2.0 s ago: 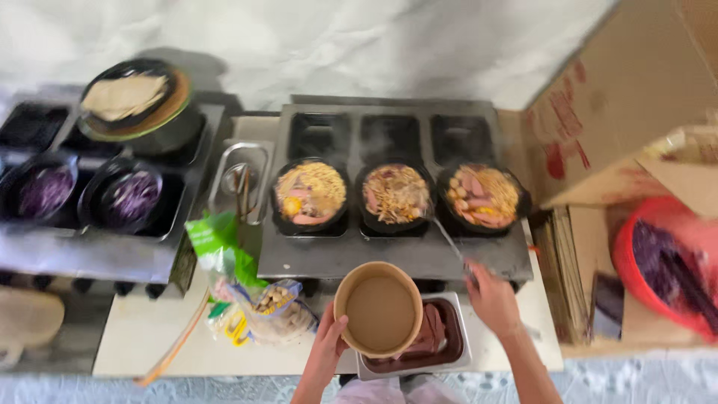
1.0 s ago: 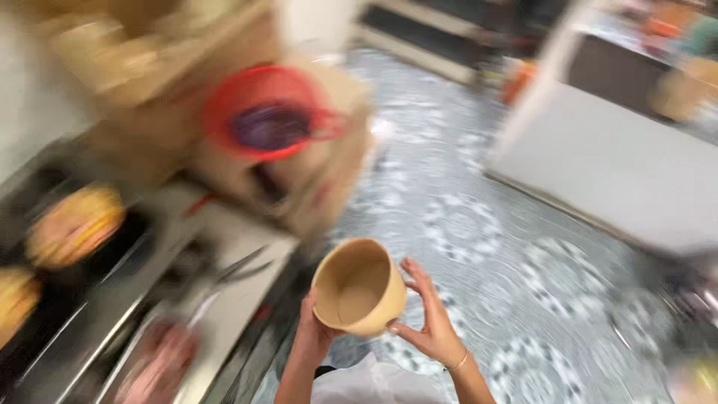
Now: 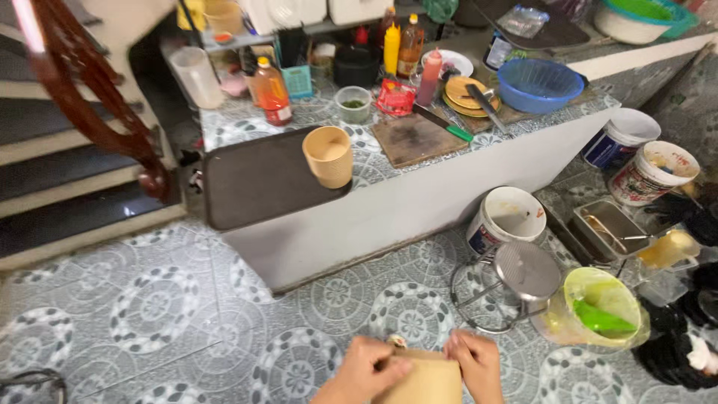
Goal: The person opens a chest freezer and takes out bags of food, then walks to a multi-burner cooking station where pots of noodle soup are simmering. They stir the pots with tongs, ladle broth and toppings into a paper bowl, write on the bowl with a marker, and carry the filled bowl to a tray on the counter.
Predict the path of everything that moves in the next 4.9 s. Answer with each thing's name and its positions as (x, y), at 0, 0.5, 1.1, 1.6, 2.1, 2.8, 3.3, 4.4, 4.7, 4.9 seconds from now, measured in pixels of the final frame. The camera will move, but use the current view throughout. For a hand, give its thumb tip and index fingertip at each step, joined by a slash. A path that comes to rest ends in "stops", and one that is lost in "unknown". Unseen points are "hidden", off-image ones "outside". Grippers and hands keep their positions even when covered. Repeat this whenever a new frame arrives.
brown paper bowl: (420, 379) (422, 212) (407, 132) (351, 108) (303, 95) (295, 130) (296, 127) (382, 108) (367, 133) (343, 192)
blue marker pen: hidden hidden hidden hidden outside (235, 24) (245, 50) (428, 46) (402, 85) (371, 144)
blue marker cap: hidden hidden hidden hidden hidden hidden (261, 66) (354, 109) (343, 141) (323, 207)
left hand: (406, 367)/(378, 370) (412, 200)/(395, 209) (395, 116)/(388, 124) (335, 107)/(338, 117) (284, 99)/(288, 108) (279, 143)/(281, 147) (284, 141)/(284, 143) (359, 104)/(359, 115) (344, 132)/(345, 143) (322, 194)/(326, 208)
right hand: (452, 339)/(451, 353) (441, 184)/(447, 195) (418, 111)/(421, 121) (367, 78)/(369, 80) (292, 30)/(288, 28) (233, 48)/(238, 45) (253, 62)/(254, 58) (417, 87)/(414, 78) (379, 127)/(380, 120) (353, 185)/(354, 174)

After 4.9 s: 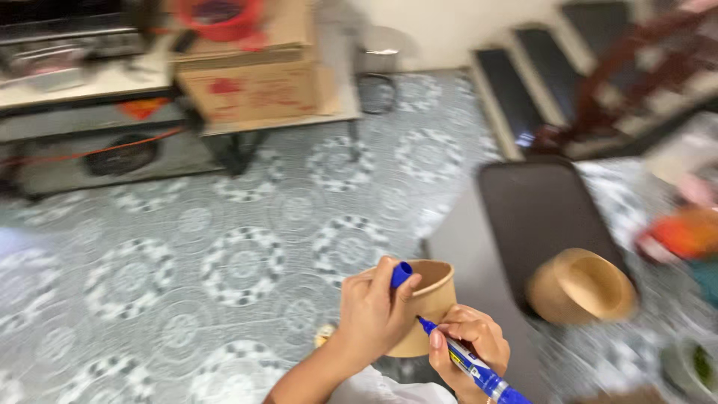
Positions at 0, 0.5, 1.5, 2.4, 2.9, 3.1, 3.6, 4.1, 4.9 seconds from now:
brown paper bowl: (417, 306) (271, 230) (276, 204) (286, 213) (276, 211) (291, 222) (381, 301) (523, 272) (332, 147)
blue marker pen: (471, 364) (298, 233) (324, 192) (346, 192) (355, 194) (343, 207) (457, 266) (621, 397) hidden
blue marker cap: (401, 274) (237, 205) (236, 186) (231, 197) (281, 210) (301, 226) (403, 275) (572, 403) hidden
left hand: (417, 277)/(399, 279) (249, 201)/(246, 209) (245, 181)/(249, 191) (237, 193)/(248, 204) (291, 213)/(279, 206) (313, 234)/(302, 221) (411, 288)/(397, 277) (545, 253)/(521, 253) (351, 175)/(340, 172)
right hand: (434, 328)/(451, 334) (290, 234)/(308, 237) (308, 193)/(325, 202) (326, 193)/(346, 204) (336, 203)/(350, 203) (328, 223)/(342, 221) (413, 269)/(420, 279) (596, 382)/(578, 396) (368, 152)/(364, 140)

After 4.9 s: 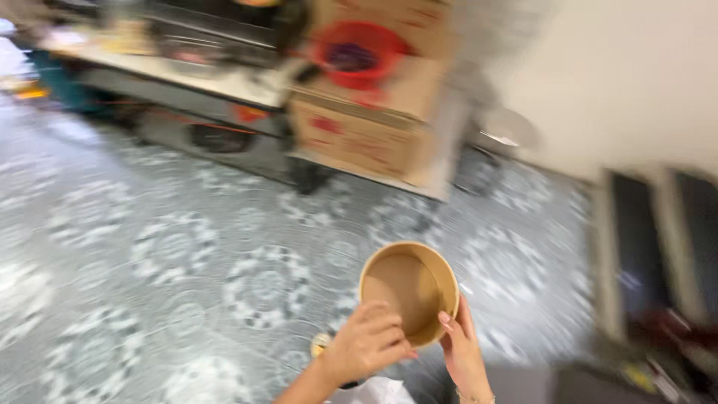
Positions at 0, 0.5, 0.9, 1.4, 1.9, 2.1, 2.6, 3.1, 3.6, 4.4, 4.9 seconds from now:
brown paper bowl: (408, 292) (266, 195) (205, 127) (147, 90) (166, 45) (172, 39) (173, 32) stops
wire skimmer ladle: (217, 58) (217, 58) (217, 58) (217, 58) (229, 75) (242, 51) outside outside outside (240, 10) (237, 15)
left hand: (413, 359)/(401, 349) (228, 200)/(223, 182) (176, 138)/(165, 129) (118, 98)/(122, 91) (140, 45)/(152, 48) (148, 36)/(159, 41) (149, 26)/(165, 33) (152, 27)/(168, 32) (153, 23)/(168, 27) (153, 23)/(165, 26) (152, 29)/(162, 32)
right hand: (448, 314)/(450, 286) (304, 188)/(305, 176) (238, 111)/(238, 116) (234, 82)/(241, 73) (253, 92)/(261, 91) (263, 73)/(271, 71) (257, 14)/(261, 7) (260, 22)/(267, 16) (265, 32)/(272, 27) (251, 37)/(256, 44) (248, 43)/(248, 53)

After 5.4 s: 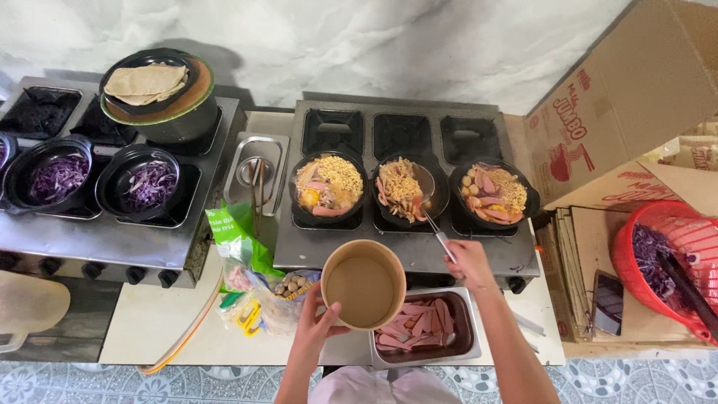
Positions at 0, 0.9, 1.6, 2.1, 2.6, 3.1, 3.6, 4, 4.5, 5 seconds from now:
brown paper bowl: (363, 284) (375, 177) (400, 189) (399, 173) (375, 179) (385, 184) (369, 187) (378, 179) (378, 173) (363, 179)
wire skimmer ladle: (431, 220) (446, 212) (460, 197) (434, 221) (454, 202) (446, 195) (459, 188) (458, 201) (440, 215) (456, 209)
cooked noodles with toppings: (399, 189) (415, 167) (409, 186) (409, 172) (392, 179) (395, 182) (379, 183) (377, 181) (378, 172) (367, 179)
left hand: (337, 304)/(326, 281) (390, 188)/(349, 167) (385, 195)/(370, 180) (372, 179)/(360, 161) (357, 188)/(342, 168) (365, 195)/(350, 179) (348, 209)/(341, 193) (356, 206)/(349, 192) (357, 193)/(340, 176) (354, 200)/(329, 183)
right hand: (446, 242)/(441, 248) (475, 243)/(466, 248) (490, 260)/(495, 241) (460, 255)/(451, 260) (483, 253)/(472, 245) (477, 252)/(476, 239) (491, 252)/(497, 234) (485, 249)/(491, 234) (466, 253)/(460, 252) (500, 263)/(487, 262)

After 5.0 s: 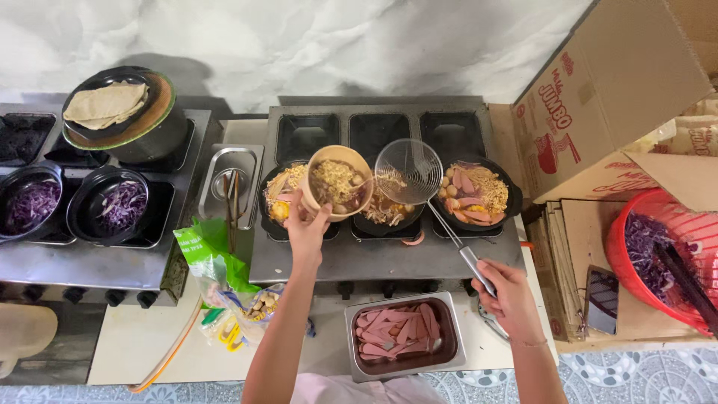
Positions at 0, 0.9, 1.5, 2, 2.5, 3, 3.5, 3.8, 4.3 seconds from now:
brown paper bowl: (338, 183) (334, 227) (333, 242) (341, 246) (336, 246) (325, 245) (320, 250) (323, 249) (326, 251)
wire skimmer ladle: (433, 210) (431, 194) (427, 183) (431, 192) (435, 182) (413, 203) (426, 193) (422, 208) (408, 221)
cooked noodles with toppings: (338, 185) (335, 230) (333, 245) (341, 248) (335, 247) (325, 249) (319, 253) (323, 251) (325, 255)
left hand: (328, 206)/(303, 190) (317, 259)/(308, 242) (316, 276)/(306, 257) (323, 278)/(311, 260) (318, 276)/(306, 258) (309, 277)/(297, 260) (303, 283)/(289, 267) (305, 281)/(293, 265) (310, 282)/(296, 266)
right hand: (481, 264)/(469, 263) (462, 237)/(463, 220) (461, 216)/(460, 199) (470, 213)/(475, 214) (475, 208)/(482, 201) (443, 234)/(448, 235) (464, 226)/(465, 217) (461, 239)/(462, 231) (437, 249)/(433, 252)

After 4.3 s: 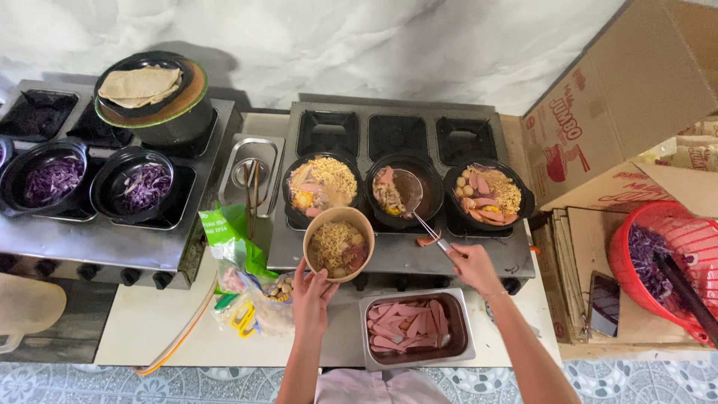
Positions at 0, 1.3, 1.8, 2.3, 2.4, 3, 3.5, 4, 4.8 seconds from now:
brown paper bowl: (339, 245) (402, 186) (400, 193) (397, 195) (394, 199) (377, 192) (387, 202) (354, 264) (353, 258)
wire skimmer ladle: (420, 220) (457, 201) (457, 191) (462, 197) (466, 194) (466, 226) (456, 227) (457, 205) (433, 172)
cooked noodles with toppings: (338, 248) (405, 184) (400, 193) (397, 195) (394, 199) (379, 194) (387, 204) (355, 265) (353, 258)
left hand: (322, 273)/(307, 258) (392, 203)/(370, 187) (381, 209)/(367, 194) (375, 215)/(364, 197) (370, 222)/(362, 204) (373, 226)/(346, 208) (372, 234)/(356, 216) (341, 292)/(337, 277) (342, 273)/(336, 265)
right hand: (447, 248)/(442, 251) (499, 256)/(503, 240) (506, 254)/(506, 233) (515, 262)/(515, 239) (518, 262)/(520, 241) (507, 285)/(499, 279) (507, 287)/(510, 267) (492, 260)/(496, 244) (475, 197)/(468, 176)

